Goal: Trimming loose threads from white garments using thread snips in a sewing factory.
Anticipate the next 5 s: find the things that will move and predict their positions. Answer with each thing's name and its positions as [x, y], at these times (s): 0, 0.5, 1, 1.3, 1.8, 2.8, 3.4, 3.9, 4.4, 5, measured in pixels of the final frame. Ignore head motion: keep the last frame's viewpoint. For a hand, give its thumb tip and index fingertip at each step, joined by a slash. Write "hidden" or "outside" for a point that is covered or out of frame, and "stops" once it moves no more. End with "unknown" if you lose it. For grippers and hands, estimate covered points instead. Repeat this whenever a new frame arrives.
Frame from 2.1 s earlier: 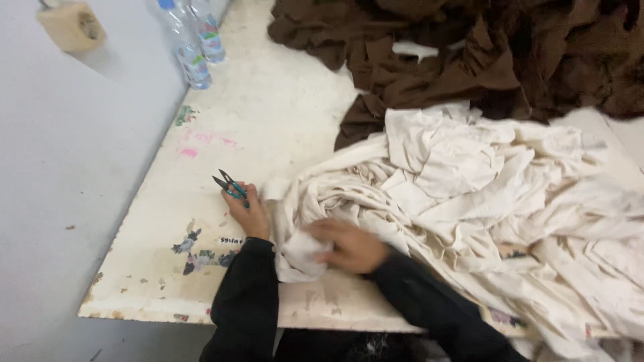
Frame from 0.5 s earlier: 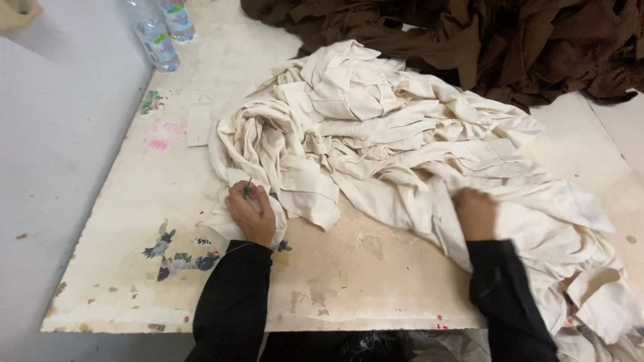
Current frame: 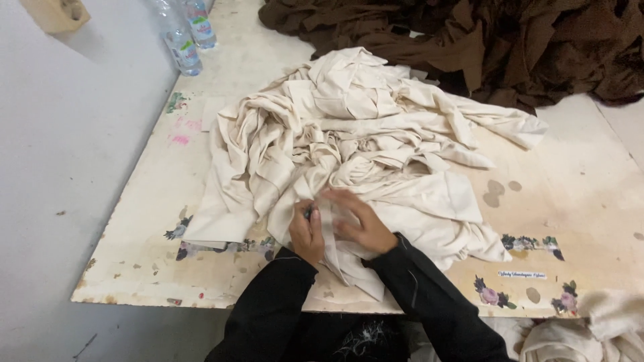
teal and black thread snips: [310, 211] [424, 193] [566, 161] [626, 133] [431, 229] [472, 201] [533, 125] [624, 13] [490, 298] [492, 254]
white long-sleeved shirt: [402, 221] [375, 237] [249, 215] [251, 212] [282, 191] [294, 196] [387, 130] [377, 139] [365, 197] [315, 198]
pile of white garments: [347, 116] [347, 116] [358, 121] [347, 120] [324, 101] stops
left hand: [317, 212]/[317, 204] [321, 209]/[318, 201] [129, 112]/[147, 126] [181, 102]/[187, 113] [74, 48]/[59, 33] [70, 9]/[75, 47] outside outside [291, 249]/[290, 227] [85, 234]/[102, 243]
right hand: [328, 220]/[321, 195] [423, 185]/[416, 176] [529, 152]/[534, 141] [589, 129]/[605, 131] [402, 232]/[404, 214] [473, 202]/[466, 205] unknown

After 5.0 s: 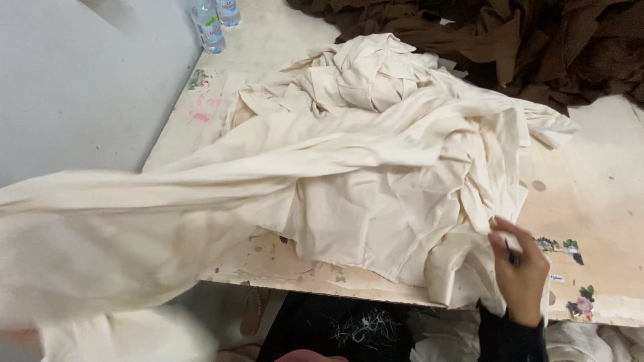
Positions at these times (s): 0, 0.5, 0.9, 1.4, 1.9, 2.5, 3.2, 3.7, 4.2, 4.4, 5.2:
teal and black thread snips: [513, 255] [503, 188] [523, 306] [492, 249] [643, 162] [454, 241] [613, 135] [460, 194] [458, 196] [457, 197] [444, 207]
white long-sleeved shirt: [332, 186] [331, 216] [316, 233] [329, 225] [351, 99] [348, 196] [398, 135] [386, 137] [405, 129] [385, 150] [351, 152]
left hand: [109, 203]/[124, 214] [235, 231]/[209, 210] [297, 239]/[268, 208] [317, 221]/[321, 184] [241, 87]/[210, 42] [296, 219]/[277, 190] [316, 164]/[317, 145] [315, 163]/[311, 140] [256, 117]/[259, 121] [224, 117]/[222, 119] [114, 103]/[119, 91]
right hand: [491, 236]/[494, 223] [483, 190]/[482, 176] [483, 309]/[455, 284] [464, 248]/[459, 235] [636, 135]/[635, 121] [435, 246]/[439, 208] [588, 109]/[602, 120] [446, 199]/[451, 176] outside [450, 200]/[447, 170] [456, 209]/[441, 196]

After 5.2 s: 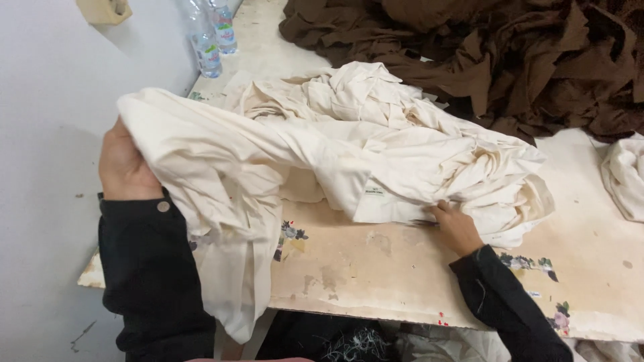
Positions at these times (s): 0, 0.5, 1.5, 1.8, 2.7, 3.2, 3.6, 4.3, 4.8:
teal and black thread snips: [431, 220] [530, 174] [574, 134] [565, 127] [393, 283] [409, 305] [408, 315] [402, 324] [400, 329]
white long-sleeved shirt: [347, 166] [350, 185] [382, 153] [392, 162] [364, 214] [365, 219] [370, 221] stops
left hand: [130, 114]/[133, 104] [203, 130]/[195, 120] [272, 162]/[267, 142] [297, 147]/[291, 96] [366, 322]/[367, 298] [344, 298]/[345, 274] [355, 324]/[361, 320] [375, 327]/[361, 301] [368, 325]/[356, 308]
right hand: [442, 221]/[428, 210] [488, 177]/[497, 179] [553, 113]/[548, 112] [553, 102]/[550, 67] [378, 281]/[386, 277] [378, 290]/[389, 278] [404, 320]/[406, 292] [383, 307]/[379, 311] [389, 331]/[398, 314]

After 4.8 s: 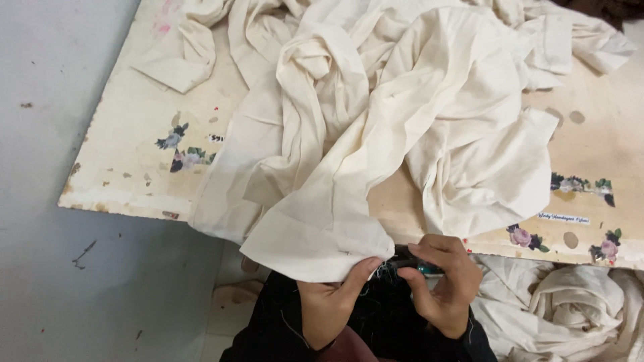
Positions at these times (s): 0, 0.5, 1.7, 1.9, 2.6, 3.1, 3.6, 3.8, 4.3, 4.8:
teal and black thread snips: [415, 264] [411, 262] [487, 255] [504, 183] [415, 258] [423, 249] [462, 293] [403, 335] [419, 317] [452, 246]
white long-sleeved shirt: [387, 131] [386, 129] [378, 128] [380, 124] [385, 132] [379, 133] [384, 131] [378, 133] [374, 135] [372, 136]
left hand: [375, 260]/[361, 240] [378, 266]/[368, 254] [373, 269]/[380, 250] [360, 282]/[364, 263] [362, 250]/[372, 231] [360, 247]/[363, 226] [347, 238]/[350, 207] [316, 223]/[334, 187] [323, 213]/[330, 178] [354, 230]/[350, 203]
right hand: [401, 267]/[413, 247] [411, 266]/[427, 260] [466, 225]/[470, 251] [489, 174]/[481, 176] [388, 235]/[391, 217] [390, 244]/[393, 230] [445, 295]/[425, 280] [388, 333]/[376, 333] [386, 313]/[388, 281] [417, 226]/[428, 194]

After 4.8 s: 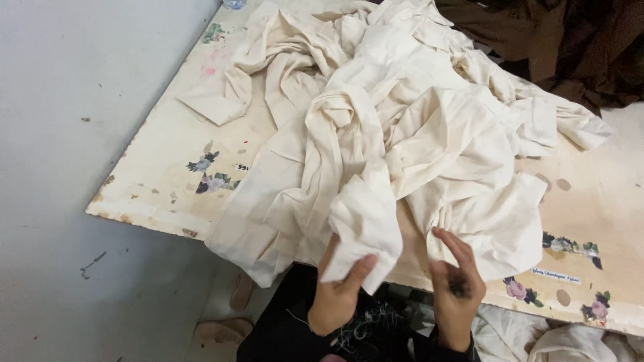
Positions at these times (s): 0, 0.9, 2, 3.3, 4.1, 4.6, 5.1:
teal and black thread snips: [457, 283] [416, 315] [468, 277] [481, 290] [495, 274] [494, 250] [479, 251]
white long-sleeved shirt: [392, 176] [400, 176] [396, 175] [400, 171] [404, 169] [394, 176] [386, 173]
left hand: [371, 256]/[367, 233] [399, 315]/[410, 266] [342, 247]/[354, 227] [379, 281]/[410, 275] [410, 283]/[409, 278] [386, 272]/[390, 278] [343, 278]/[374, 243]
right hand: [426, 261]/[436, 233] [393, 302]/[412, 266] [472, 253]/[450, 241] [444, 259]/[448, 252] [452, 256]/[450, 263] [477, 237]/[448, 226] [446, 244]/[422, 242]

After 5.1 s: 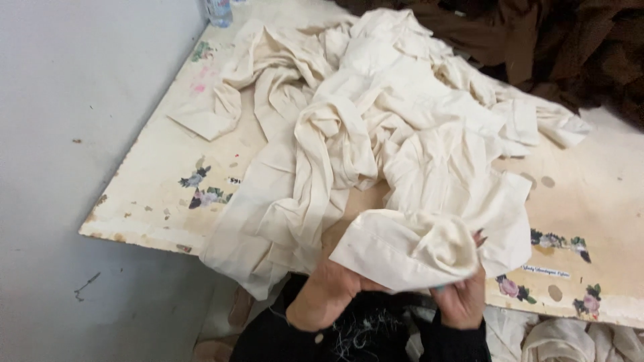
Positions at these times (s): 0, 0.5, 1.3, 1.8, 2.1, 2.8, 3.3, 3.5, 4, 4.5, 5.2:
teal and black thread snips: [471, 247] [457, 260] [423, 295] [412, 307] [406, 314] [397, 326] [569, 239] [443, 278] [362, 316] [380, 305] [378, 333]
white long-sleeved shirt: [377, 176] [387, 163] [387, 179] [387, 175] [384, 173] [383, 177] [385, 166] [374, 175] [374, 169] [373, 173] [372, 175]
left hand: [339, 280]/[368, 245] [354, 249]/[366, 246] [381, 273]/[381, 270] [369, 286]/[371, 284] [354, 322]/[355, 315] [378, 316]/[370, 324] [262, 241]/[284, 240] [307, 246]/[304, 232] [346, 319]/[326, 272] [323, 274]/[326, 273] [341, 279]/[343, 254]
right hand: [439, 243]/[417, 242] [433, 243]/[436, 231] [399, 270]/[394, 266] [388, 303]/[378, 291] [363, 324]/[362, 327] [384, 318]/[381, 306] [561, 214]/[571, 194] [416, 261]/[421, 246] [344, 313]/[334, 286] [345, 295]/[348, 293] [341, 330]/[336, 326]

